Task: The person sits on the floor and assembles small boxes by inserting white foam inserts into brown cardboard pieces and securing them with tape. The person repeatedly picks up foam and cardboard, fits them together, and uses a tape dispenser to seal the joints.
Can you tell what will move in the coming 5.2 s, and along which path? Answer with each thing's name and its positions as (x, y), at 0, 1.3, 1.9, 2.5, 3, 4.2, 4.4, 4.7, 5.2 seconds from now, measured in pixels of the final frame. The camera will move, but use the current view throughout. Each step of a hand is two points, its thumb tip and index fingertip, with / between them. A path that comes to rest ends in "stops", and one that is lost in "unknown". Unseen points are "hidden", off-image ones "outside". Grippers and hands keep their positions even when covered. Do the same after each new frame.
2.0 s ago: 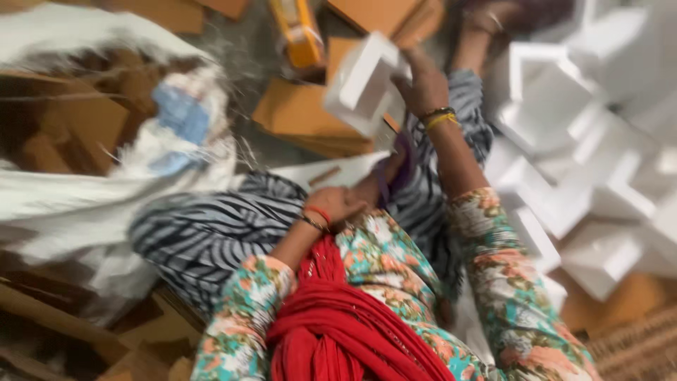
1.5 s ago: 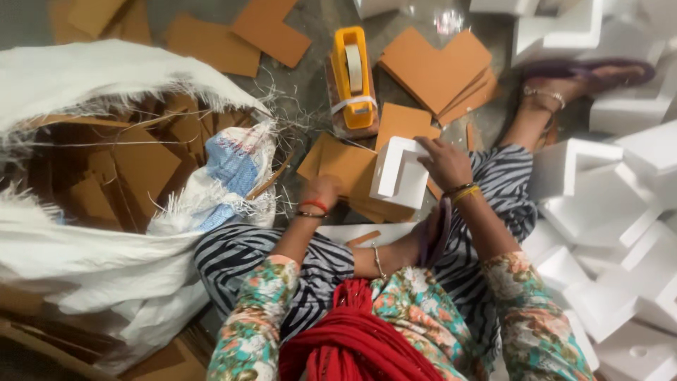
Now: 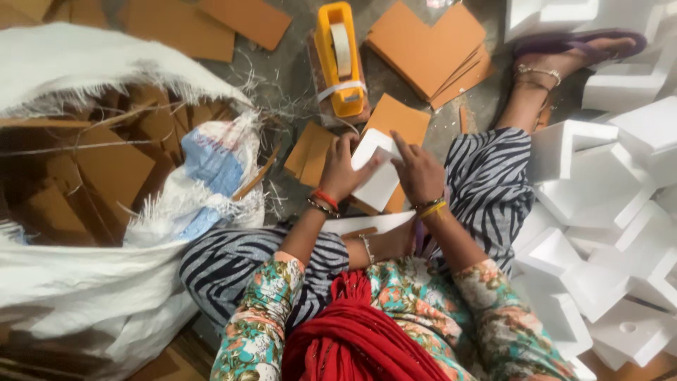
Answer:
white foam corner piece: (376, 169) (375, 181) (369, 148) (382, 151) (388, 151) (378, 149) stops
L-shaped brown cardboard piece: (426, 51) (380, 142) (378, 178) (386, 171) (389, 176) (374, 177) (377, 173) (378, 173) (382, 166)
left hand: (370, 160)/(355, 135) (361, 166)/(358, 133) (356, 151)/(361, 130) (373, 160)/(362, 125) (368, 162)/(368, 123) (371, 155)/(357, 122) (371, 154)/(356, 121) (370, 149)/(358, 123) (365, 162)/(358, 121)
right hand: (393, 164)/(394, 133) (415, 172)/(413, 157) (391, 213)/(376, 190) (375, 196)/(364, 177) (525, 154)/(536, 159) (392, 186)/(381, 180) (386, 191)/(368, 177) (385, 197)/(363, 183) (384, 198)/(362, 181)

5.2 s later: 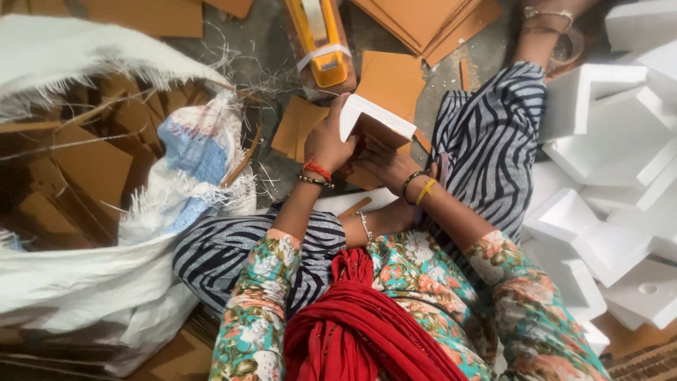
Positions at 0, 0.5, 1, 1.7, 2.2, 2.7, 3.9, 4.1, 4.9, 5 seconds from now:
white foam corner piece: (372, 119) (374, 141) (319, 121) (335, 124) (337, 125) (327, 117) (328, 112) (326, 112) (330, 120) (316, 126)
L-shaped brown cardboard piece: (376, 140) (371, 168) (332, 151) (338, 157) (340, 159) (336, 151) (339, 145) (337, 146) (345, 146) (330, 155)
creased brown cardboard piece: (389, 83) (401, 93) (305, 106) (316, 109) (319, 110) (306, 105) (309, 105) (302, 105) (276, 139) (292, 107)
left hand: (356, 136)/(346, 91) (343, 163)/(341, 118) (314, 144)/(278, 102) (332, 131)/(320, 105) (342, 128)/(328, 107) (338, 125)/(322, 106) (316, 127)/(325, 98) (313, 128)/(323, 98) (285, 118)/(294, 111) (306, 120)/(304, 104)
right hand: (379, 174)/(355, 157) (452, 81)/(435, 92) (340, 130)/(353, 95) (341, 136)/(347, 122) (344, 136)/(359, 112) (359, 109)/(355, 101) (346, 97)/(343, 87) (338, 77)/(341, 83) (361, 121)/(360, 100) (346, 130)/(342, 107)

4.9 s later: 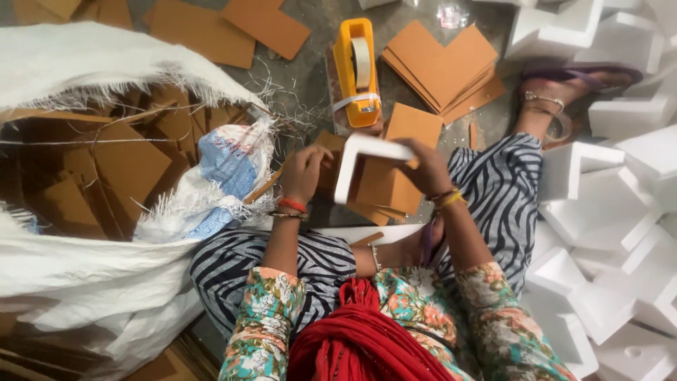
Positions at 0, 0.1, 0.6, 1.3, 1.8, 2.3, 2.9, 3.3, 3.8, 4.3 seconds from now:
white foam corner piece: (365, 156) (353, 159) (363, 155) (367, 156) (381, 172) (366, 143) (366, 150) (367, 152) (369, 150) (457, 210)
L-shaped brown cardboard piece: (376, 180) (362, 186) (364, 186) (363, 188) (371, 195) (371, 176) (364, 184) (368, 186) (365, 184) (446, 238)
creased brown cardboard piece: (336, 164) (356, 138) (357, 143) (358, 144) (369, 157) (341, 147) (358, 137) (362, 140) (364, 139) (438, 177)
left hand: (327, 148)/(334, 143) (347, 152)/(346, 139) (369, 160)/(364, 144) (368, 159)/(365, 145) (362, 171)/(380, 158) (339, 142)/(335, 130) (366, 155)/(364, 138) (369, 153)/(366, 139) (365, 163)/(368, 140) (421, 205)/(416, 172)
right hand: (393, 160)/(395, 141) (378, 166)/(378, 145) (366, 92)/(374, 103) (371, 150)/(371, 136) (383, 155)/(379, 149) (393, 165)/(397, 141) (368, 108)/(375, 114) (378, 163)/(387, 157) (371, 131)/(370, 133) (475, 185)/(462, 165)

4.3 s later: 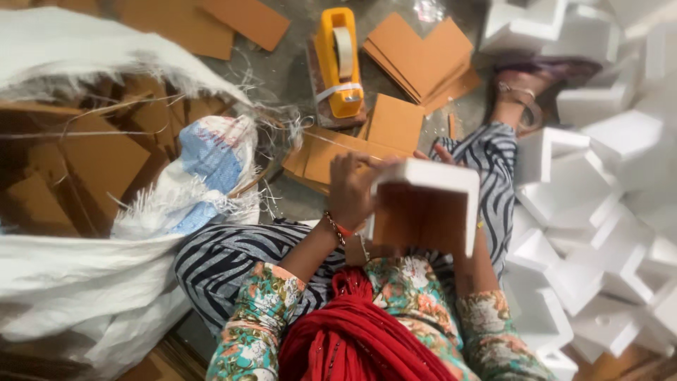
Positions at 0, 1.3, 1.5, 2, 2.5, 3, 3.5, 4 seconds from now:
white foam corner piece: (428, 190) (366, 169) (366, 170) (385, 176) (457, 260) hidden hidden hidden
L-shaped brown cardboard piece: (420, 219) (371, 173) (369, 172) hidden hidden hidden hidden hidden
creased brown cardboard piece: (407, 161) hidden hidden (403, 196) (488, 278) hidden hidden hidden
white foam corner piece: (571, 190) (571, 190) (571, 190) (571, 190) (571, 190) (571, 190) (571, 190) (591, 168)
thin cardboard strip: (260, 178) (260, 178) (260, 178) (260, 178) (260, 178) (220, 125) (238, 120) (238, 120)
white woven sack of cardboard: (116, 180) (116, 180) (116, 180) (116, 180) (116, 180) (116, 180) (167, 174) (102, 187)
left hand: (393, 189)/(386, 156) (362, 153)/(340, 137) (365, 154)/(341, 136) (397, 217)/(401, 175) (396, 220)/(406, 189) (260, 172)/(256, 159) (111, 265)/(109, 259) (343, 167)/(335, 151)
right hand: (443, 165)/(430, 148) (356, 122)/(367, 128) (342, 110)/(348, 115) (404, 175)/(408, 144) (478, 234)/(461, 230) (554, 177)/(549, 170) (616, 177)/(640, 164) (599, 170)/(632, 156)

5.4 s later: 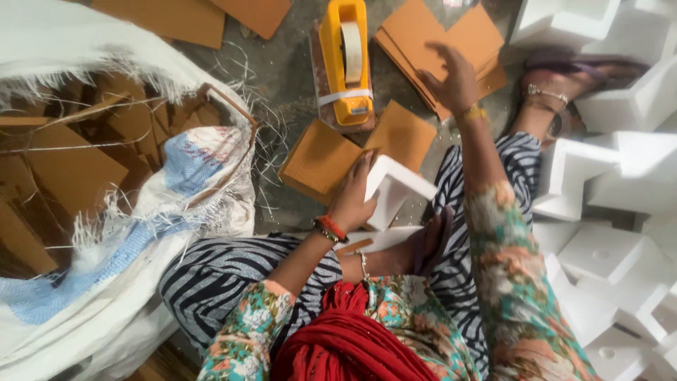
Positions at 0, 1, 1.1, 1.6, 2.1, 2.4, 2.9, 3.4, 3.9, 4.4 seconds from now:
white foam corner piece: (397, 188) (366, 193) (365, 196) (365, 196) (370, 164) (387, 168) (377, 192) (357, 179) (349, 155) (351, 151)
L-shaped brown cardboard piece: (437, 51) (386, 188) (386, 190) (382, 194) (386, 201) (377, 202) (375, 226) (365, 214) (359, 190) (358, 186)
creased brown cardboard piece: (365, 148) (365, 148) (365, 148) (365, 148) (365, 148) (365, 148) (365, 148) (360, 152) (347, 135) (346, 133)
left hand: (377, 191)/(368, 148) (355, 186)/(352, 172) (356, 184)/(354, 163) (351, 189)/(346, 173) (366, 170)/(366, 144) (376, 174)/(365, 143) (357, 201)/(359, 165) (351, 192)/(331, 151) (353, 162)/(343, 144) (341, 166)/(345, 142)
right hand: (419, 79)/(428, 53) (395, 247)/(378, 196) (401, 260)/(379, 200) (394, 231)/(375, 207) (386, 236)/(366, 212) (375, 238)/(361, 194) (476, 161)/(458, 171) (384, 167)/(382, 172) (362, 82)/(366, 89) (371, 155)/(384, 157)

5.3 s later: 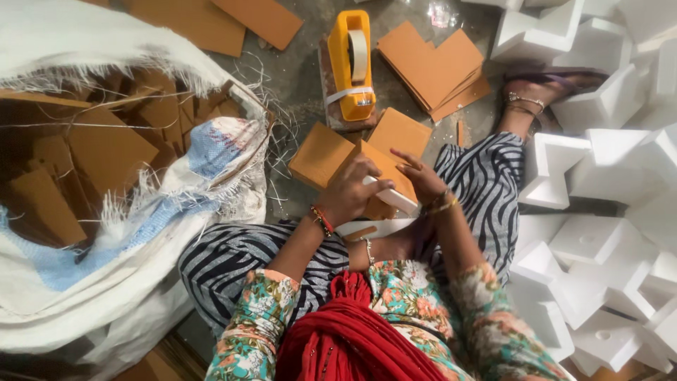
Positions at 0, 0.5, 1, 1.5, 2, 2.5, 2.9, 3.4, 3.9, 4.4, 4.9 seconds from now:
white foam corner piece: (389, 197) (358, 149) (360, 148) (365, 151) (377, 156) (377, 139) (361, 151) (365, 148) (370, 151) (444, 214) (351, 154)
L-shaped brown cardboard piece: (376, 210) (368, 180) (362, 180) (365, 183) (372, 187) (380, 170) (361, 184) (363, 183) (366, 185) (428, 236) hidden
creased brown cardboard piece: (379, 169) (370, 119) (362, 91) (358, 118) (366, 146) (351, 148) (338, 139) (323, 98) (343, 119) (451, 186) (398, 172)
left hand: (370, 189)/(389, 182) (352, 154)/(344, 132) (366, 158)/(365, 136) (359, 161)/(366, 136) (362, 168)/(380, 147) (353, 158)/(351, 139) (363, 153)/(362, 137) (365, 151)/(362, 135) (357, 159)/(370, 138) (403, 205)/(419, 193) (349, 142)/(333, 121)
right hand: (402, 168)/(393, 155) (375, 158)/(380, 134) (373, 108)/(377, 115) (371, 163)/(381, 144) (381, 147)/(371, 142) (400, 162)/(410, 142) (387, 105)/(380, 105) (381, 162)/(383, 170) (370, 126)/(366, 125) (460, 180)/(438, 167) (401, 133)/(401, 128)

